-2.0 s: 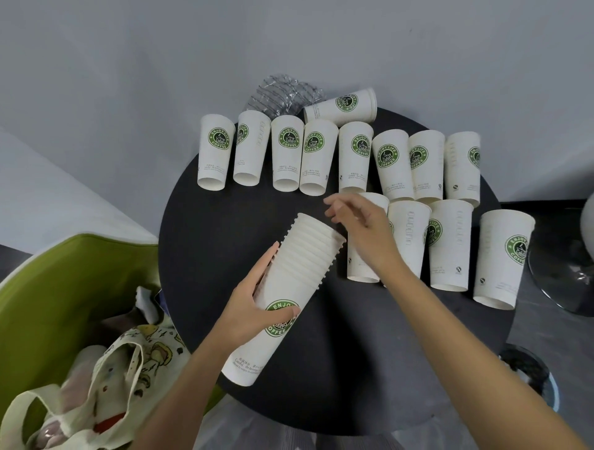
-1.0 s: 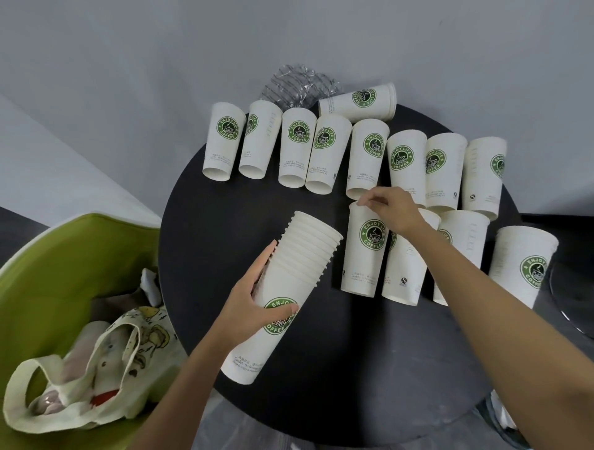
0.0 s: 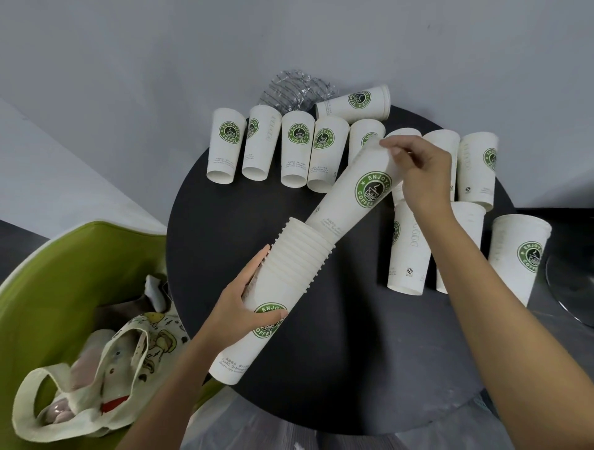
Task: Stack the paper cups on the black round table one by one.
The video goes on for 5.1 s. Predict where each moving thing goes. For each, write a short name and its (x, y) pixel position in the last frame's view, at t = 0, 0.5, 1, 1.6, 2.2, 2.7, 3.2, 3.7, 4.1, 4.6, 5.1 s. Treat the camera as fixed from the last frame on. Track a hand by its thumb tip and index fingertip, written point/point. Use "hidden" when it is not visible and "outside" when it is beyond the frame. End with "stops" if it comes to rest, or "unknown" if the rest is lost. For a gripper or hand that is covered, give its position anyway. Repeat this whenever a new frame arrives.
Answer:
stack of white paper cups: (271, 301) (278, 302) (278, 294) (298, 294) (309, 290) (310, 288) (303, 293) (295, 299) (300, 298) (304, 294) (318, 284)
white paper cup with green logo: (357, 193) (332, 209) (318, 213) hidden hidden hidden hidden hidden hidden hidden hidden
white paper cup with green logo: (410, 249) (410, 249) (410, 249) (410, 249) (424, 246) (419, 249) (403, 227) (397, 186) (376, 208) (366, 212) (387, 202)
left hand: (286, 314)/(269, 247) (293, 315)/(277, 247) (294, 305)/(278, 238) (310, 309)/(297, 242) (321, 303)/(305, 239) (322, 301)/(305, 239) (318, 308)/(299, 243) (308, 314)/(295, 248) (314, 317)/(300, 248) (321, 313)/(309, 244) (338, 305)/(321, 235)
right hand: (393, 150)/(381, 143) (350, 183)/(337, 178) (319, 213)/(308, 209) (377, 199)/(370, 195) (410, 201)/(403, 207) (401, 210)/(396, 216) (405, 190)/(399, 193) (432, 152)/(418, 148) (375, 185)/(366, 184) (352, 215)/(342, 216) (373, 204)/(363, 203)

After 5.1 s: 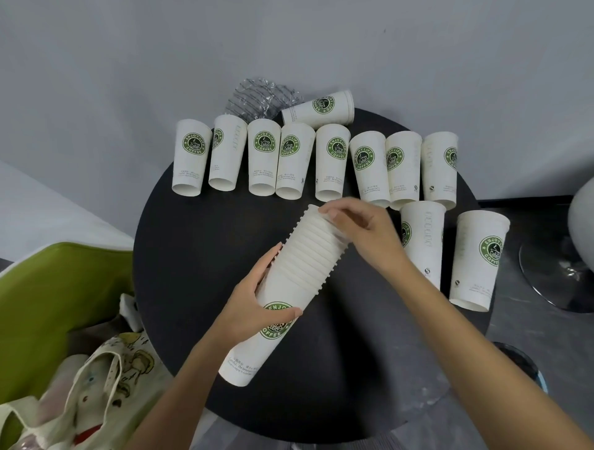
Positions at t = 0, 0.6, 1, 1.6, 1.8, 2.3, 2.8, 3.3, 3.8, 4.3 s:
stack of white paper cups: (282, 296) (292, 297) (303, 297) (313, 294) (312, 295) (304, 296) (299, 288) (303, 288) (324, 289) (349, 287)
white paper cup with green logo: (423, 241) (424, 247) (427, 247) (423, 252) (421, 252) (418, 171) (373, 188) (361, 206) hidden hidden
left hand: (302, 316)/(284, 246) (313, 316)/(292, 248) (323, 317)/(301, 249) (333, 313)/(309, 246) (332, 315)/(309, 248) (317, 316)/(303, 250) (310, 310)/(299, 242) (316, 311)/(305, 242) (336, 312)/(325, 244) (362, 307)/(351, 241)
right hand: (330, 212)/(320, 212) (420, 202)/(413, 201) (416, 205)/(407, 208) (414, 211)/(405, 218) (409, 211)/(400, 216) (459, 139)/(446, 133) (388, 172)/(378, 168) (360, 212)/(346, 214) (412, 203)/(399, 199) (480, 205)/(468, 208)

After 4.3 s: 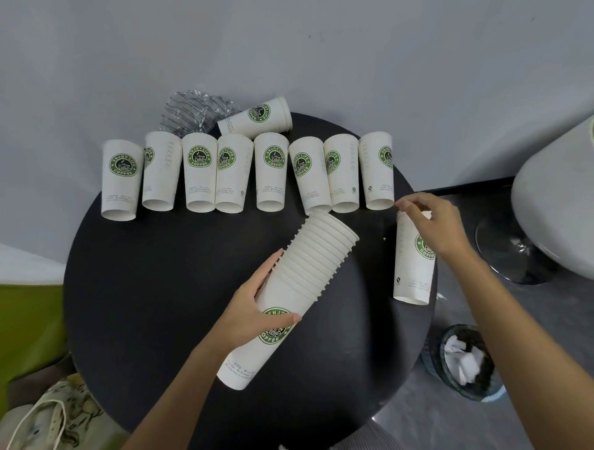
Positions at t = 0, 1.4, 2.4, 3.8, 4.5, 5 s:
stack of white paper cups: (285, 301) (294, 299) (233, 325) (217, 312) (169, 294) (123, 268)
white paper cup with green logo: (415, 257) (401, 249) (297, 214) (207, 218) hidden hidden
left hand: (298, 320)/(284, 253) (307, 319)/(291, 253) (246, 348)/(231, 277) (236, 330)/(218, 263) (186, 304)/(160, 249) (136, 275)/(115, 230)
right hand: (405, 203)/(395, 207) (397, 202)/(390, 206) (343, 172)/(331, 167) (254, 216)/(236, 217) (207, 182)/(189, 183) (171, 155)/(160, 158)

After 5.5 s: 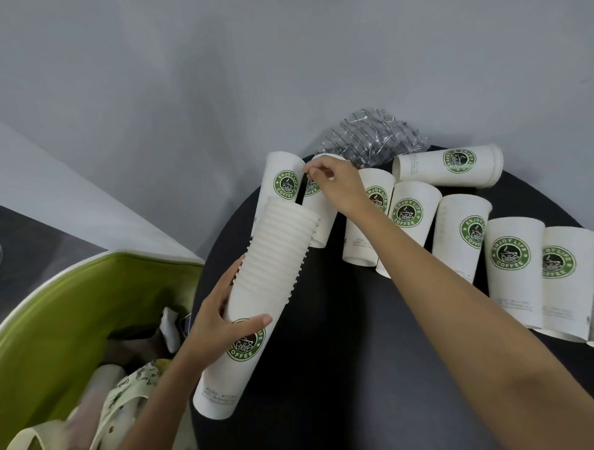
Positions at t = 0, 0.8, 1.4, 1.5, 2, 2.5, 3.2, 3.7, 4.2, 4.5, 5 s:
stack of white paper cups: (256, 308) (246, 289) (245, 306) (244, 308) (252, 308) (261, 309) (264, 324) (259, 317) (260, 300) stops
white paper cup with green logo: (278, 184) (282, 176) (283, 154) (296, 145) (310, 172) (293, 195) (295, 205) hidden hidden hidden hidden
left hand: (273, 322)/(251, 258) (260, 304)/(241, 246) (260, 323)/(238, 256) (260, 326)/(238, 259) (266, 331)/(240, 259) (277, 328)/(248, 255) (302, 327)/(264, 243) (291, 315)/(254, 239) (287, 299)/(256, 229) stops
right hand: (312, 171)/(302, 173) (287, 156)/(276, 162) (309, 116)/(294, 116) (331, 106)/(314, 103) (331, 142)/(313, 139) (298, 196)/(282, 197) (299, 204)/(282, 209) (322, 173)/(306, 172) (333, 153)/(323, 154) (326, 159)/(316, 163) (329, 157)/(317, 158)

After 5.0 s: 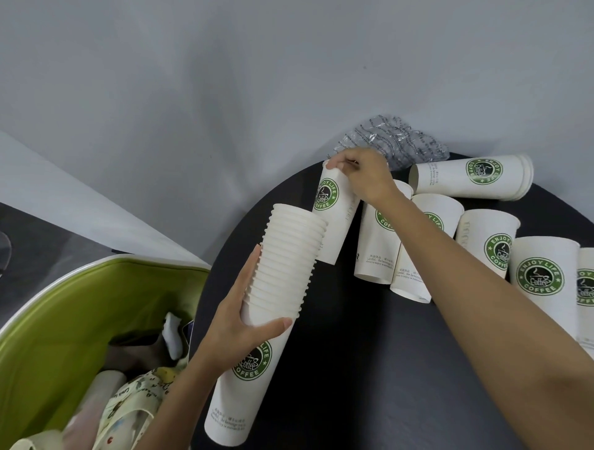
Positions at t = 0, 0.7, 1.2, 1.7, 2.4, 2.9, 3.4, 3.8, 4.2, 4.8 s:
stack of white paper cups: (265, 323) (256, 356) (271, 381) (286, 388) (308, 374) (305, 356) (301, 333) (301, 330) (298, 334) (297, 366)
white paper cup with green logo: (335, 211) (363, 204) (378, 202) (383, 246) (388, 266) hidden hidden hidden hidden hidden
white paper cup with green logo: (378, 238) (378, 238) (378, 238) (378, 238) (378, 238) (378, 238) (378, 238) (377, 232) (377, 236) (408, 218)
left hand: (293, 321)/(262, 245) (285, 355)/(252, 267) (305, 385)/(273, 283) (320, 394)/(289, 289) (344, 389)/(306, 276) (336, 363)/(301, 266) (327, 338)/(297, 255) (327, 335)/(298, 254) (324, 340)/(294, 258) (328, 373)/(296, 280)
right hand: (342, 165)/(328, 166) (390, 146)/(373, 143) (423, 141)/(405, 134) (384, 187)/(369, 183) (371, 238)/(350, 236) (400, 197)/(384, 191) (393, 178)/(384, 177) (381, 187)/(371, 191) (383, 186)/(370, 190) (443, 181)/(425, 180)

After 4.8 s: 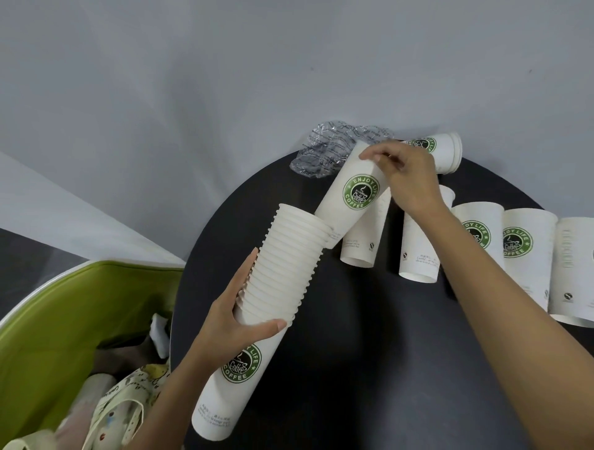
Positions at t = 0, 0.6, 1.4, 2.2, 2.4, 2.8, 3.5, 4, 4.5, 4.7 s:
stack of white paper cups: (261, 321) (267, 345) (273, 354) (282, 329) (280, 319) (279, 305) (275, 309) (275, 335) (280, 362) (284, 371)
white paper cup with green logo: (353, 193) (362, 219) (337, 261) hidden hidden hidden hidden hidden hidden hidden
white paper cup with green logo: (366, 230) (366, 230) (366, 230) (366, 230) (366, 230) (352, 212) (358, 217) (382, 198) (391, 208) (394, 228)
left hand: (286, 323)/(257, 251) (293, 352)/(266, 270) (302, 365)/(274, 275) (308, 337)/(280, 259) (306, 327)/(279, 254) (303, 312)/(277, 245) (300, 317)/(275, 247) (302, 344)/(276, 264) (308, 371)/(281, 284) (313, 382)/(284, 291)
right hand: (375, 158)/(361, 158) (377, 159)/(361, 158) (327, 234)/(305, 226) (375, 184)/(361, 186) (377, 178)/(364, 181) (364, 165)/(356, 167) (358, 176)/(348, 178) (397, 155)/(384, 152) (414, 156)/(399, 150) (411, 176)/(395, 173)

